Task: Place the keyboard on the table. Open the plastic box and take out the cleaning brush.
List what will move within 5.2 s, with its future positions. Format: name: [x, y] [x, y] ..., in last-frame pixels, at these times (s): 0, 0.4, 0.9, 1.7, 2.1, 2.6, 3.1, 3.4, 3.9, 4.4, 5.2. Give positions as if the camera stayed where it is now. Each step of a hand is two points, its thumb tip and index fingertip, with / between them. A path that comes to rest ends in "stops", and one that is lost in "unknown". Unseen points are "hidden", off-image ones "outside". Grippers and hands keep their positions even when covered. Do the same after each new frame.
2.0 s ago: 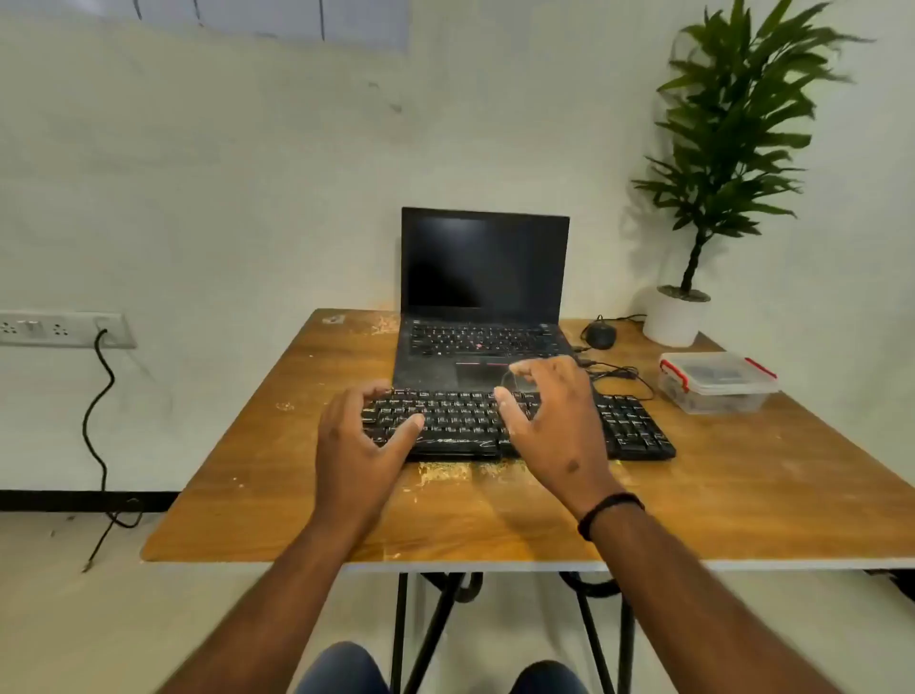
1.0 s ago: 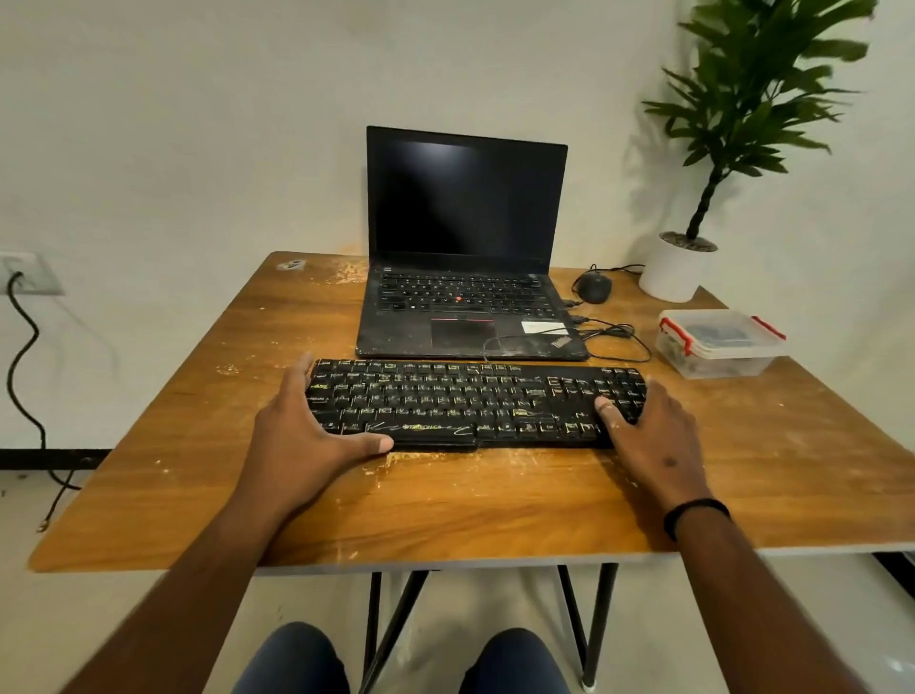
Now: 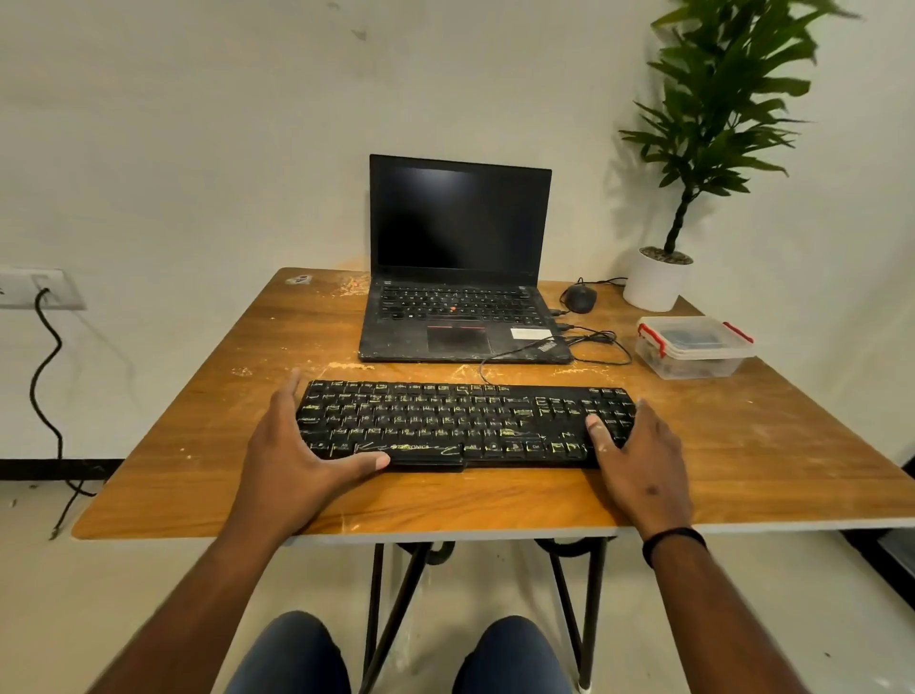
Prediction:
black external keyboard: [466, 424] [482, 414] stops
clear plastic box with red latches: [692, 353] [692, 353] [692, 349] [698, 354] [701, 355] [708, 356] [735, 349] [735, 349] [735, 349] [735, 349] [720, 353]
clear plastic lid: [695, 336] [695, 336] [694, 334] [691, 339] [690, 338] [691, 342] [710, 331] [748, 368] [734, 425] [717, 433] [717, 433]
black and grey cleaning brush: hidden hidden hidden hidden hidden hidden [714, 345] [714, 345] [714, 345] [714, 345] [689, 309]
left hand: [387, 460]/[300, 368] [561, 358]/[504, 306] [678, 330]/[658, 335] [635, 340]/[631, 333] [643, 349]/[630, 349] [654, 336]/[637, 343] [663, 331]/[665, 328] [682, 353]/[679, 356] [704, 428]/[691, 410] [692, 375]/[688, 369] [708, 365]/[682, 334]
right hand: [593, 419]/[642, 397] [681, 363]/[714, 347] [755, 336]/[745, 339] [756, 335]/[746, 347] [758, 336]/[748, 346] [770, 339]/[753, 357] [790, 329]/[766, 353] [866, 374]/[797, 386] [797, 426]/[805, 417] [754, 368]/[770, 350] [683, 328]/[684, 307]

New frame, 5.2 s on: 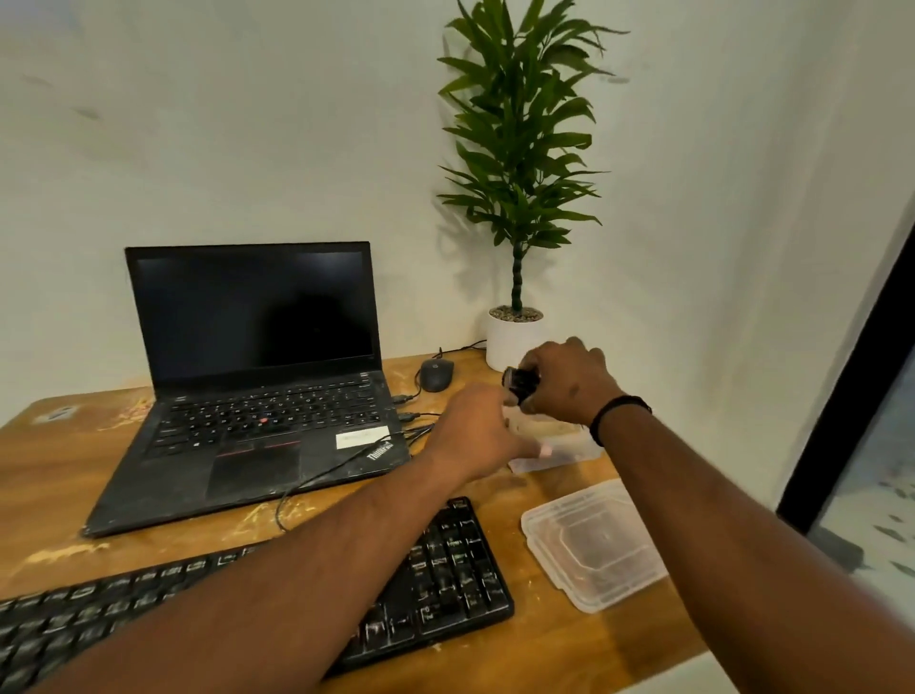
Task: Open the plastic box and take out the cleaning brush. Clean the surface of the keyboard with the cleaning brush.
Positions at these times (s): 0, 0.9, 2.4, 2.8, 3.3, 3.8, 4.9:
clear plastic box with red latches: [553, 439] [518, 434] stops
black and grey cleaning brush: [523, 382] outside outside outside outside outside outside
left hand: [550, 451]/[520, 413] outside/[1, 609] outside outside outside outside outside
right hand: [525, 403]/[524, 377] outside outside outside outside outside outside

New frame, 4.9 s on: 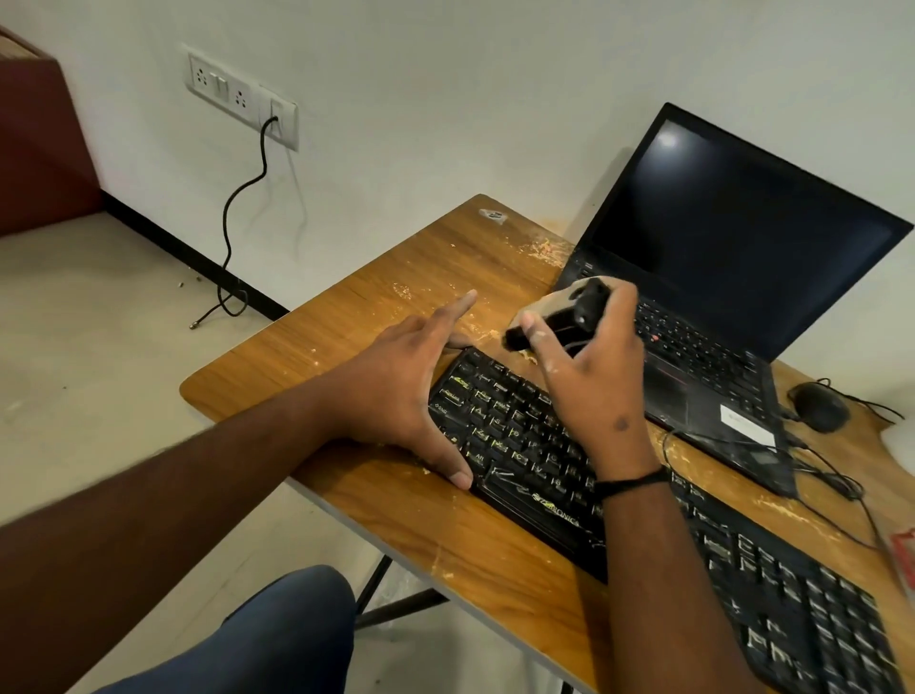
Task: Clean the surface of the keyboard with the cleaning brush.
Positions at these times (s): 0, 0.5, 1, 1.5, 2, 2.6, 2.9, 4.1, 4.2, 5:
black external keyboard: [665, 515] [665, 515] [665, 515] [665, 515] [665, 515] [665, 515] [665, 515] [665, 515] [665, 515] [686, 564]
black and grey cleaning brush: [555, 318] [558, 327] [559, 334] [563, 340] [542, 345] [566, 342] [578, 349] [569, 356] [545, 350] [563, 353]
right hand: [526, 317]/[576, 293] [526, 331]/[570, 295] [533, 329]/[575, 295] [538, 341]/[573, 305] [518, 343]/[542, 311] [543, 356]/[555, 320] [557, 356]/[565, 322] [552, 334]/[573, 330] [519, 334]/[541, 330] [529, 348]/[549, 348]

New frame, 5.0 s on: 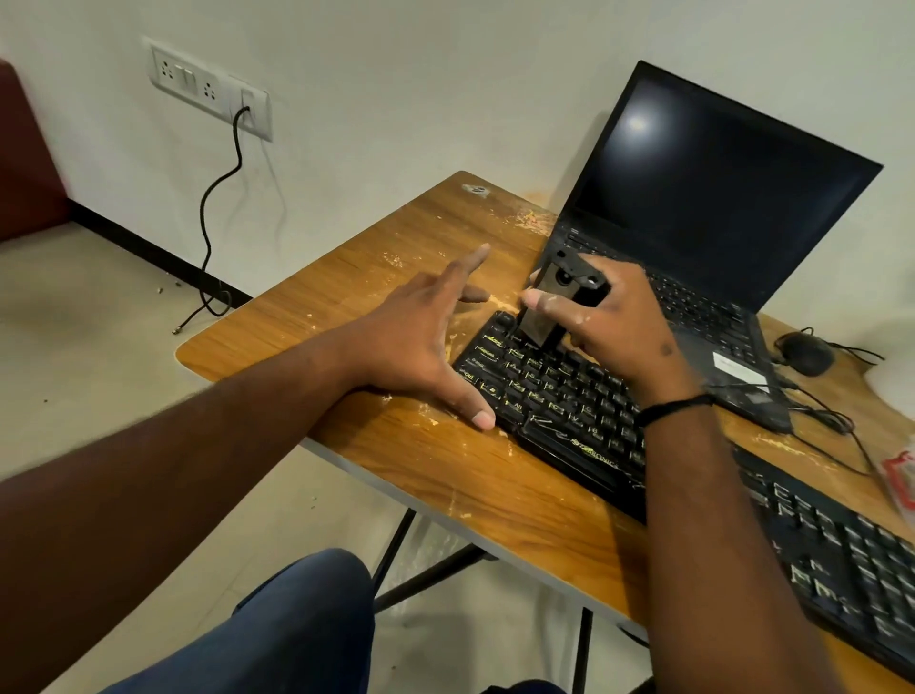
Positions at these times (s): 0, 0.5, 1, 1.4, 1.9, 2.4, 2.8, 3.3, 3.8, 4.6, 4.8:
black external keyboard: [698, 479] [697, 478] [672, 468] stops
black and grey cleaning brush: [560, 298] [565, 301] [527, 297] [529, 294] [511, 288] [559, 298] [574, 317] [558, 302] [550, 320] [547, 307] [539, 332]
left hand: [491, 425]/[489, 248] [488, 437]/[509, 258] [468, 439]/[492, 258] [469, 439]/[486, 244] [472, 440]/[482, 244] [470, 435]/[480, 241] [470, 437]/[482, 244] stops
right hand: [526, 294]/[546, 296] [544, 277]/[560, 271] [510, 286]/[515, 259] [510, 279]/[514, 254] [493, 272]/[500, 250] [534, 273]/[564, 269] [548, 283]/[566, 260] [541, 267]/[566, 257] [527, 282]/[552, 274] [540, 275]/[552, 272] [525, 296]/[530, 294]

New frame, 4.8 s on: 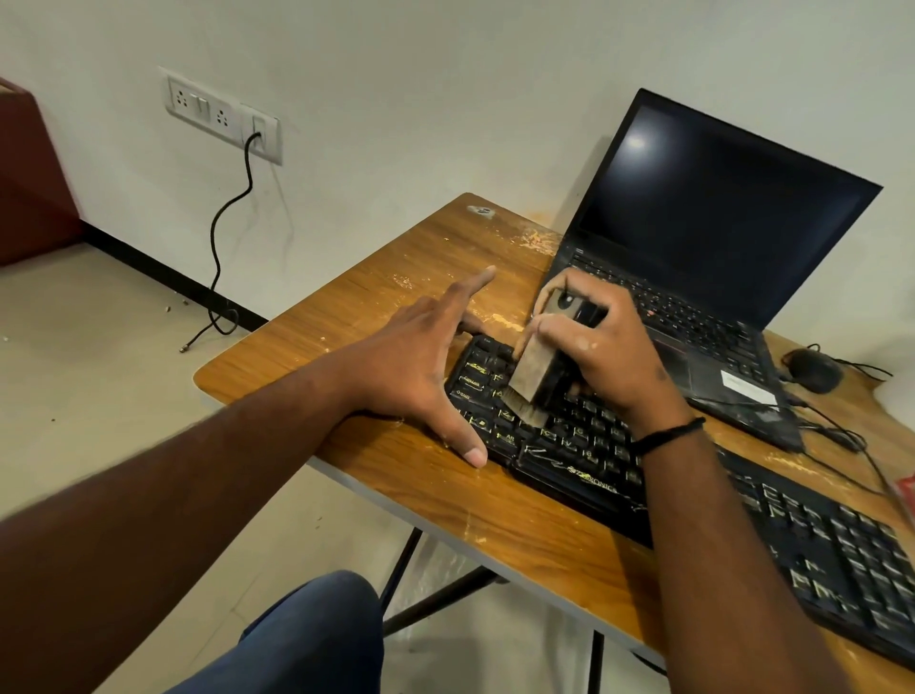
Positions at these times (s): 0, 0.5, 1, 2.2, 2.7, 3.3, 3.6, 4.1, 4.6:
black and grey cleaning brush: [550, 353] [547, 320] [530, 327] [503, 339] [492, 340] [503, 328] [532, 336] [562, 357] [509, 328]
right hand: [536, 318]/[541, 316] [531, 298]/[549, 290] [517, 296]/[531, 288] [486, 308]/[503, 292] [473, 308]/[495, 297] [464, 323]/[490, 285] [494, 339]/[511, 302] [535, 352]/[546, 340] [486, 321]/[493, 310]

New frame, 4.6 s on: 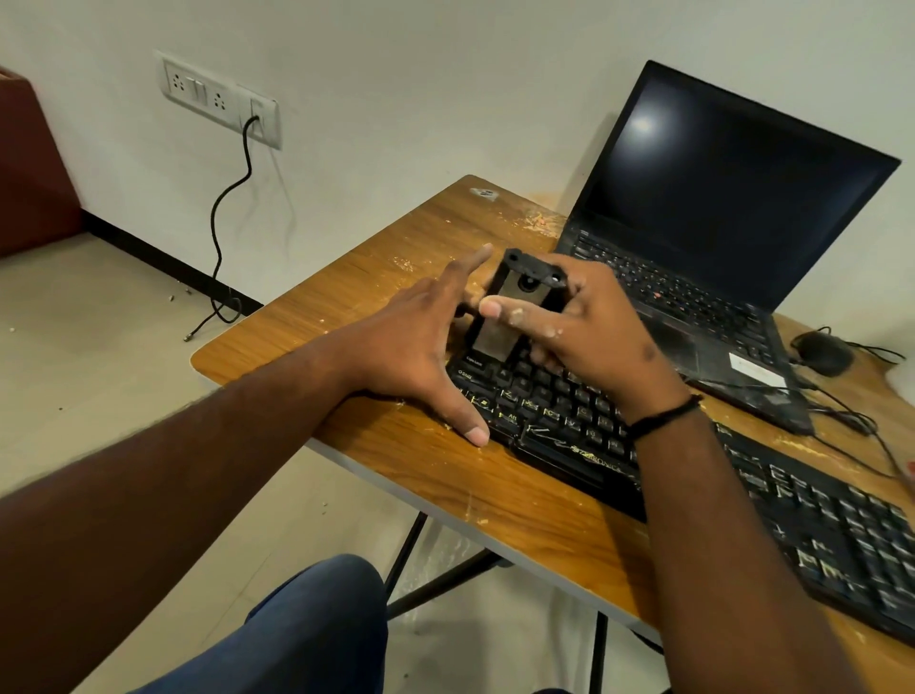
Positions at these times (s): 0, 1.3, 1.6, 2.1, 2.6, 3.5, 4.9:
black and grey cleaning brush: [512, 308] [536, 302] [590, 321] [573, 321] [564, 310] [510, 312] [517, 336]
right hand: [488, 300]/[495, 290] [513, 290]/[531, 300] [558, 301]/[586, 311] [545, 300]/[565, 307] [533, 292]/[555, 300] [488, 292]/[500, 300] [484, 325]/[504, 332]

